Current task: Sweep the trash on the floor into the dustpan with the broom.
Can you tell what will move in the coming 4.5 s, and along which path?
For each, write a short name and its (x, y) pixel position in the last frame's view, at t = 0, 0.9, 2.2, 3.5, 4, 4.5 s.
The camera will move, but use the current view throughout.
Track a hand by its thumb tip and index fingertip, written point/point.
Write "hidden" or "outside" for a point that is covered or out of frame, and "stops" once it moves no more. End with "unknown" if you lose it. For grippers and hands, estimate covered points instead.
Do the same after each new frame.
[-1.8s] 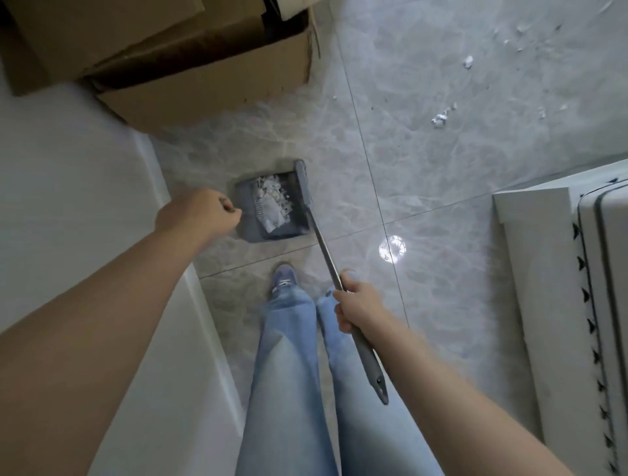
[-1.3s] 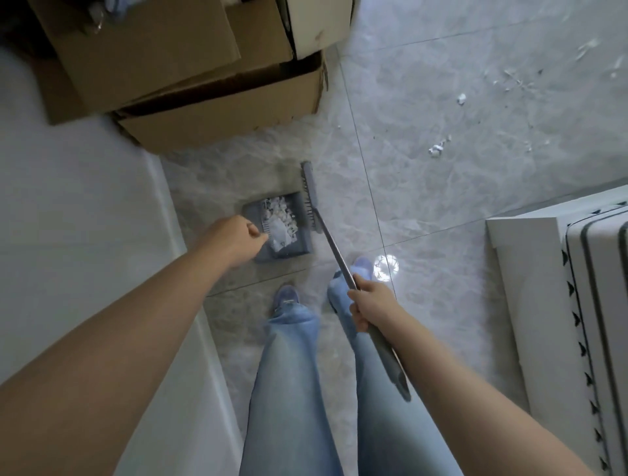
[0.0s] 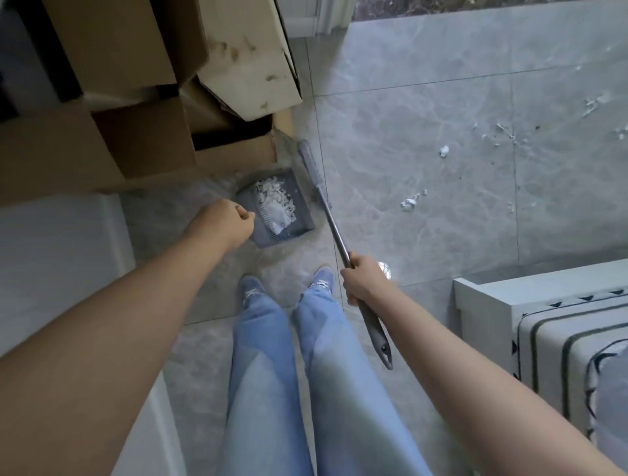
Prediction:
gray broom with metal handle: (341, 245) (322, 245) (489, 264) (474, 169) (408, 155) (443, 214)
gray long-handled dustpan: (276, 208) (274, 205) (493, 189) (434, 52) (426, 40) (477, 80)
left hand: (251, 214)/(240, 234) (255, 211)/(248, 229) (472, 180)/(448, 192) (425, 29)/(404, 32) (406, 8)/(390, 18) (450, 58)/(433, 55)
right hand: (352, 275)/(344, 274) (327, 278)/(318, 271) (484, 300)/(478, 277) (467, 199)/(457, 190) (402, 172)/(395, 168) (431, 227)/(430, 217)

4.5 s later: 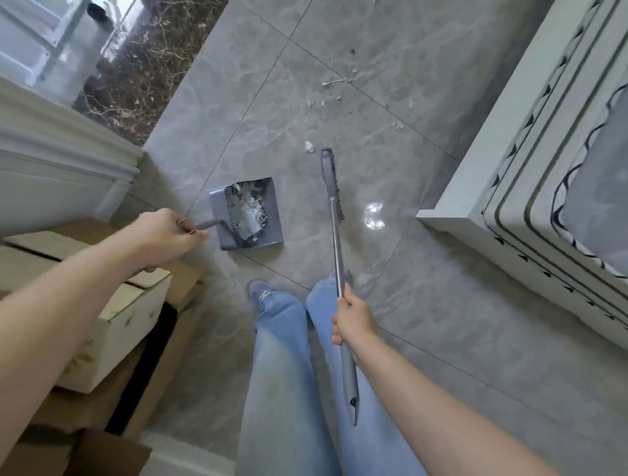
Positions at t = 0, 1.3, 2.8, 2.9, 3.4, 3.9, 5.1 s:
gray broom with metal handle: (339, 275) (442, 300) (341, 167) (310, 162) (288, 158) (253, 112) (287, 58)
gray long-handled dustpan: (246, 214) (455, 223) (234, 72) (224, 67) (202, 46) (158, 33) outside
left hand: (210, 231)/(196, 248) (431, 226)/(416, 235) (183, 55)/(158, 62) (174, 46)/(149, 52) (180, 52)/(154, 53) (121, 41)/(123, 68) outside
right hand: (340, 300)/(335, 284) (442, 324)/(432, 311) (339, 192)/(333, 177) (312, 192)/(302, 176) (278, 183)/(290, 169) (253, 131)/(260, 121) (295, 73)/(287, 72)

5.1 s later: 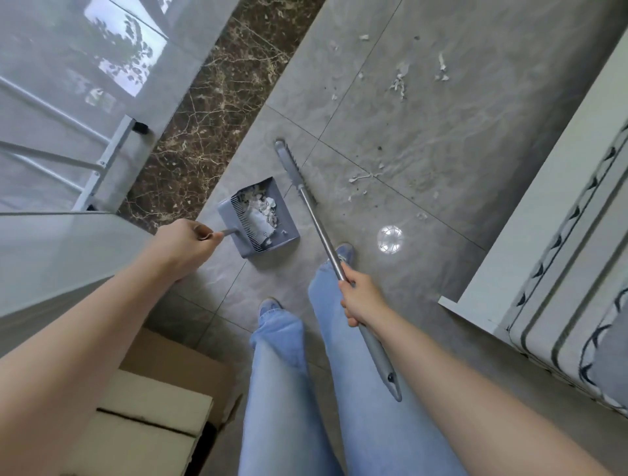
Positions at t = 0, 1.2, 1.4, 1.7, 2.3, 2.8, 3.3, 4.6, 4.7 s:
gray broom with metal handle: (335, 261) (410, 214) (442, 228) (509, 226) (483, 255) (492, 291) (466, 279) (422, 178) (383, 167)
gray long-handled dustpan: (258, 218) (408, 143) (418, 143) (451, 147) (487, 168) (514, 185) (516, 195) (348, 78) (343, 74)
thin white stick scrap: (361, 178) (345, 182) hidden hidden hidden hidden hidden hidden hidden
left hand: (225, 229)/(211, 250) (369, 137)/(364, 146) (388, 132)/(367, 146) (432, 139)/(424, 142) (478, 167)/(458, 173) (500, 181)/(484, 187) (497, 176)/(486, 184) (302, 51)/(285, 56) (294, 42)/(278, 49)
right hand: (343, 283)/(334, 269) (414, 236)/(406, 222) (446, 245)/(434, 233) (500, 256)/(494, 239) (479, 271)/(479, 261) (488, 303)/(489, 295) (466, 295)/(456, 285) (407, 202)/(402, 190) (372, 185)/(365, 184)

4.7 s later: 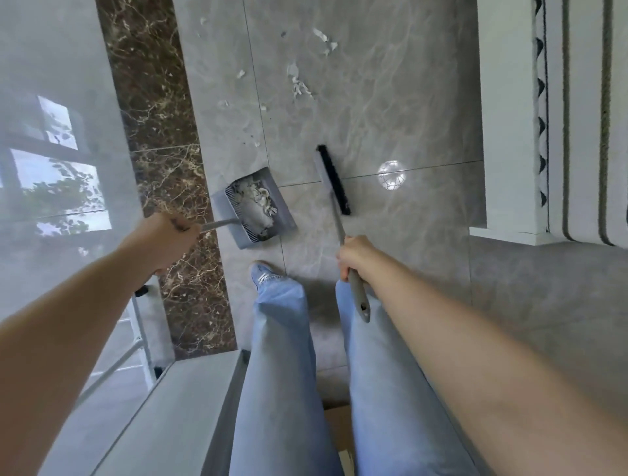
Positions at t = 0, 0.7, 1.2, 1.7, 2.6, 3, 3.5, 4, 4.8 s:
gray broom with metal handle: (341, 231) (282, 248) (271, 177) (252, 187) (220, 84) (159, 125) (85, 130) (97, 96) (256, 38)
gray long-handled dustpan: (253, 207) (206, 209) (136, 198) (138, 151) (24, 53) outside outside outside outside
left hand: (199, 223)/(193, 243) (185, 224)/(184, 243) (99, 219)/(99, 245) (104, 171)/(106, 200) outside outside outside outside outside
right hand: (343, 254)/(337, 255) (298, 274)/(284, 270) (282, 208)/(283, 191) (262, 199)/(256, 188) (225, 107)/(233, 103) (160, 152)/(167, 135) (75, 148)/(90, 146) (94, 117)/(110, 101) (251, 48)/(266, 42)

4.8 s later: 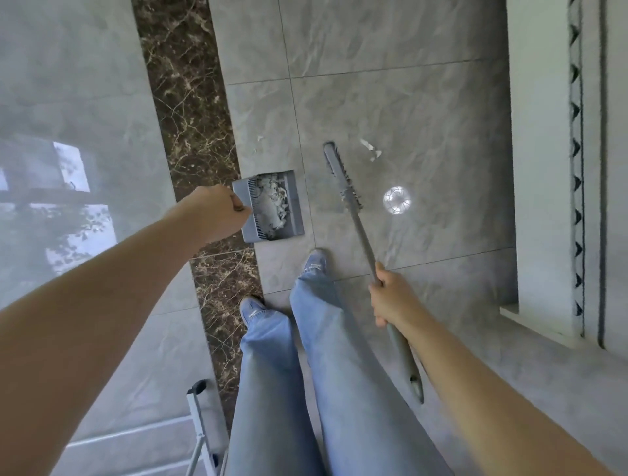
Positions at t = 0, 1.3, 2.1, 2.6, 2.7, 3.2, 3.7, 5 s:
gray broom with metal handle: (373, 265) (399, 244) (356, 244) (312, 221) (303, 206) (283, 159) (193, 208) (259, 255)
gray long-handled dustpan: (269, 206) (335, 171) (307, 173) (218, 145) (181, 133) (74, 117) (61, 114) (136, 146)
white paper strip: (371, 149) (356, 171) hidden hidden hidden hidden hidden (165, 148)
left hand: (245, 202)/(226, 224) (288, 182)/(282, 195) (295, 180)/(284, 196) (170, 142)/(162, 165) (128, 140)/(110, 163) (26, 120)/(5, 141) (20, 108)/(22, 128) (101, 144)/(78, 156)
right hand: (375, 284)/(377, 260) (403, 259)/(404, 242) (349, 273)/(347, 259) (312, 244)/(305, 234) (304, 229)/(298, 216) (280, 182)/(284, 181) (182, 226)/(196, 214) (245, 276)/(260, 264)

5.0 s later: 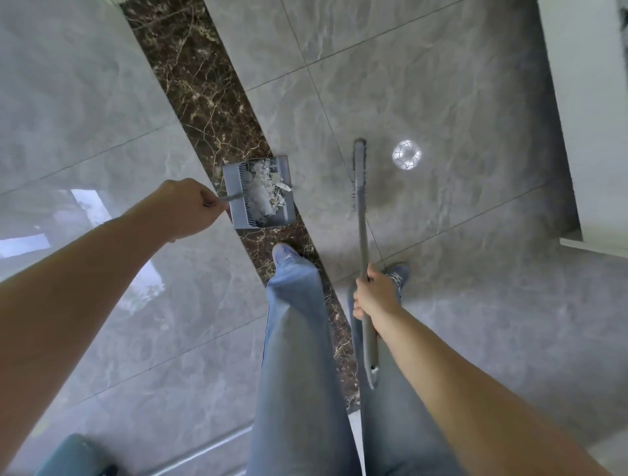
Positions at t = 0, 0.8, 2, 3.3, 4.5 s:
gray broom with metal handle: (364, 257) (501, 280) (614, 314) (627, 301) (587, 190)
gray long-handled dustpan: (259, 192) (452, 216) outside outside (524, 121)
white paper strip: (284, 186) (470, 218) outside outside (540, 119)
left hand: (229, 200)/(217, 217) (441, 220)/(427, 231) (616, 260)/(617, 272) (612, 257)/(623, 271) (496, 101)/(479, 113)
right hand: (360, 280)/(364, 264) (492, 303)/(486, 294) (606, 332)/(600, 324) (627, 320)/(613, 307) (579, 207)/(569, 202)

